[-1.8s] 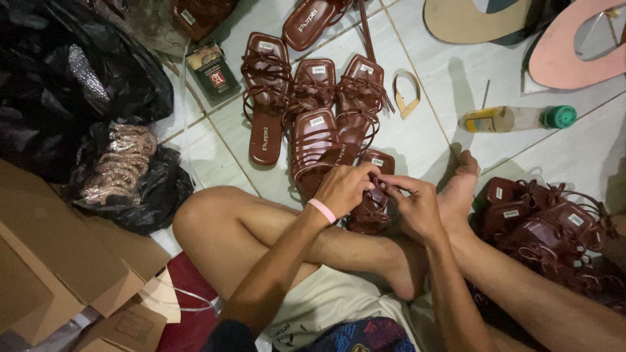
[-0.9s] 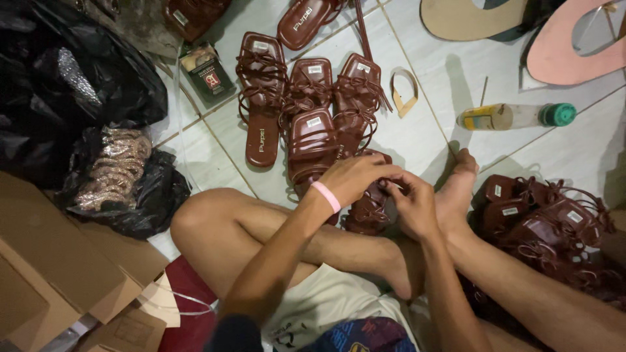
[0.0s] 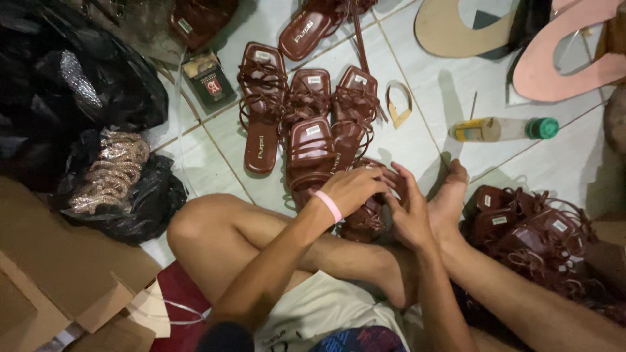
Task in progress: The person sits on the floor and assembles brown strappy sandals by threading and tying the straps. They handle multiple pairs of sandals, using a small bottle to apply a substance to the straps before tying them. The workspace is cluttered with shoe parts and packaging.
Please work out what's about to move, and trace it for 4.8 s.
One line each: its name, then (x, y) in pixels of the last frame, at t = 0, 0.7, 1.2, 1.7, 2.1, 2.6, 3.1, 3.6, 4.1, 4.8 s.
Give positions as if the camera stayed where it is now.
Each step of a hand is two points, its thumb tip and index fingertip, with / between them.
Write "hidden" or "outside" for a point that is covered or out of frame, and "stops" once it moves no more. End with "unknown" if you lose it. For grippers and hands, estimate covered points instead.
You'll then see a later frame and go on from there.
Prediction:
left hand: (374, 193)/(387, 190) (360, 188)/(368, 192) (367, 201)/(369, 183) (371, 199)/(380, 188) (369, 202)/(380, 184) (362, 181)/(362, 178) (363, 181)/(360, 179) (369, 177)/(366, 176) stops
right hand: (384, 195)/(391, 165) (379, 195)/(378, 186) (382, 194)/(379, 185) (384, 193)/(382, 186) (383, 190)/(380, 182) (365, 191)/(372, 177) (369, 189)/(374, 180) stops

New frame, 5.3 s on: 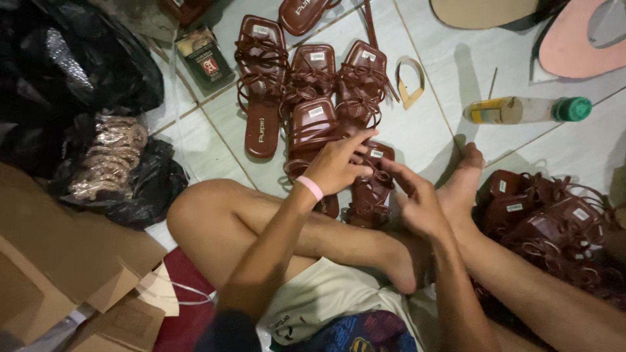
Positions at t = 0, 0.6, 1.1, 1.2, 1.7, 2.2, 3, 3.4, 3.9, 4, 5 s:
left hand: (369, 171)/(374, 134) (379, 181)/(383, 166) (382, 179)/(383, 169) (381, 180)/(383, 168) (372, 184)/(379, 153) (375, 182)/(380, 163) (374, 156)/(371, 152) (376, 166)/(368, 163) (374, 163)/(365, 163) (373, 164)/(365, 135) (376, 168)/(376, 159)
right hand: (391, 193)/(383, 163) (392, 178)/(387, 168) (391, 172)/(388, 168) (392, 169)/(389, 165) (403, 170)/(400, 155) (391, 179)/(395, 171) (379, 182)/(389, 162) (376, 177)/(383, 167) (376, 182)/(385, 171) (385, 185)/(397, 171) (385, 180)/(384, 169)

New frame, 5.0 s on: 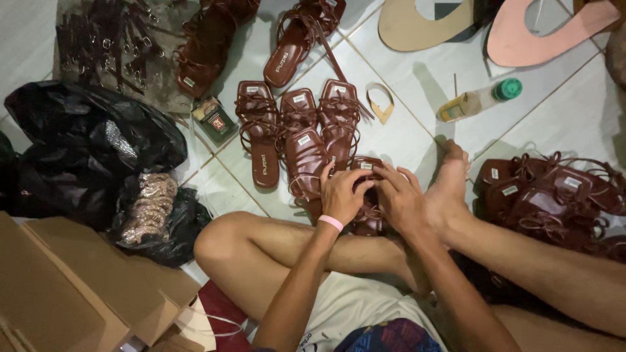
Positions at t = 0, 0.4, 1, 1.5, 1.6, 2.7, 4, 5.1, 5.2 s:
brown strappy sandal: (368, 198) (367, 199) (370, 197) (366, 200) (366, 200) (367, 196) (373, 223) (368, 207) (389, 176)
left hand: (370, 181)/(369, 173) (370, 184)/(370, 178) (357, 169)/(351, 159) (366, 175)/(360, 171) (364, 174)/(358, 174) (360, 189)/(364, 166) (336, 214)/(332, 204) (302, 247)/(295, 234) (301, 240)/(291, 229)
right hand: (381, 191)/(378, 181) (383, 193)/(378, 182) (396, 195)/(391, 183) (364, 187)/(367, 176) (363, 187)/(366, 180) (376, 186)/(379, 179) (566, 266)/(552, 239) (393, 191)/(373, 175) (423, 170)/(399, 152)

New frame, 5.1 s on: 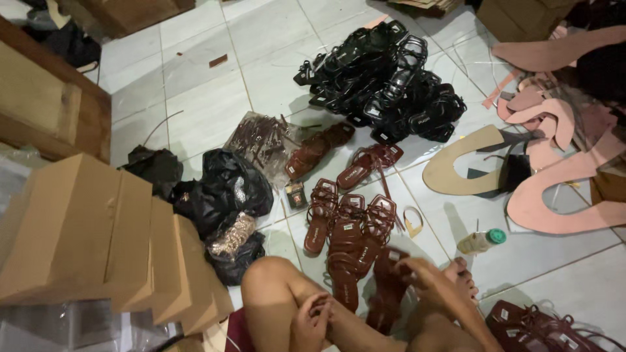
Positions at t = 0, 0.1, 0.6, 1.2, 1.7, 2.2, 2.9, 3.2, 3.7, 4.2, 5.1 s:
brown strappy sandal: (388, 287) (405, 260) (448, 149) stops
thin brown strap: (382, 180) (382, 180) (382, 180) (379, 182) (417, 206) (449, 210) (452, 229) (455, 225) (454, 224) (451, 220) (443, 232)
left hand: (328, 306)/(326, 295) (329, 297)/(325, 286) (354, 270)/(331, 251) (363, 274)/(347, 257) (394, 232)/(384, 217) (446, 212)/(448, 201) (449, 228)/(452, 218) (449, 227)/(450, 223) (448, 223)/(452, 232) (445, 223)/(451, 221) (450, 216)/(458, 225)
right hand: (412, 285)/(397, 263) (433, 266)/(414, 244) (397, 186)/(407, 177) (382, 197)/(388, 189) (425, 228)/(427, 220) (459, 240)/(461, 231) (447, 269)/(450, 262) (454, 266)/(461, 256) (450, 267)/(452, 265) (446, 265)/(446, 263) (493, 271)/(510, 277)

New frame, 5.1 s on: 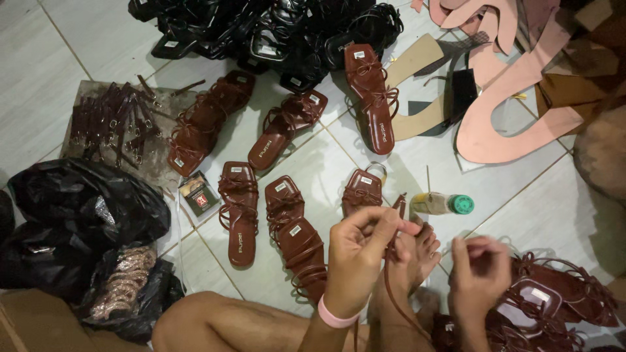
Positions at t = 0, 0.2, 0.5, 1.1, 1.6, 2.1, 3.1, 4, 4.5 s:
thin brown strap: (387, 256) (392, 264) (389, 263) (389, 262) (396, 261) (402, 260) (413, 258) (413, 259) (397, 241)
small clear bottle with green cap: (440, 203) (440, 203) (450, 204) (514, 180) (539, 169) (537, 175) (496, 178) (442, 182) (442, 175)
left hand: (391, 214)/(404, 222) (401, 221)/(419, 235) (401, 219)/(417, 234) (397, 218)/(414, 230) (405, 214)/(421, 228) (410, 213)/(426, 229) (424, 214)/(444, 226) (425, 216)/(445, 222) (402, 210)/(416, 205)
right hand: (446, 240)/(466, 240) (425, 221)/(478, 198) (432, 202)/(446, 187) (495, 200)/(493, 167) (510, 180)/(490, 160) (525, 174)/(501, 158) (472, 183)/(486, 166) (424, 190)/(443, 165) (409, 280)/(402, 250)

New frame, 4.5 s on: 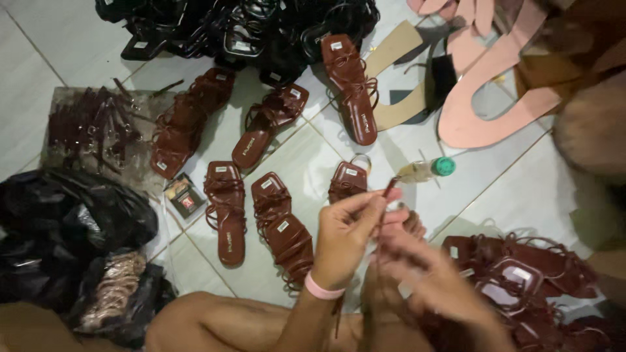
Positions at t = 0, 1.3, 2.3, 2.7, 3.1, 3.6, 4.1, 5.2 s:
thin brown strap: (377, 233) (328, 205) (262, 195) (266, 191) (275, 206) (280, 248) (293, 274) (311, 293)
left hand: (379, 202)/(393, 196) (191, 220)/(183, 213) (284, 244)/(292, 238) (272, 264)/(263, 249) (272, 272)/(270, 253) (273, 280)/(280, 276) (283, 286)/(282, 278) (285, 267)/(284, 262)
right hand: (392, 269)/(384, 241) (353, 251)/(349, 246) (286, 234)/(289, 207) (275, 225)/(277, 223) (283, 233)/(286, 229) (285, 242)/(286, 231) (307, 243)/(300, 247) (313, 293)/(313, 278)

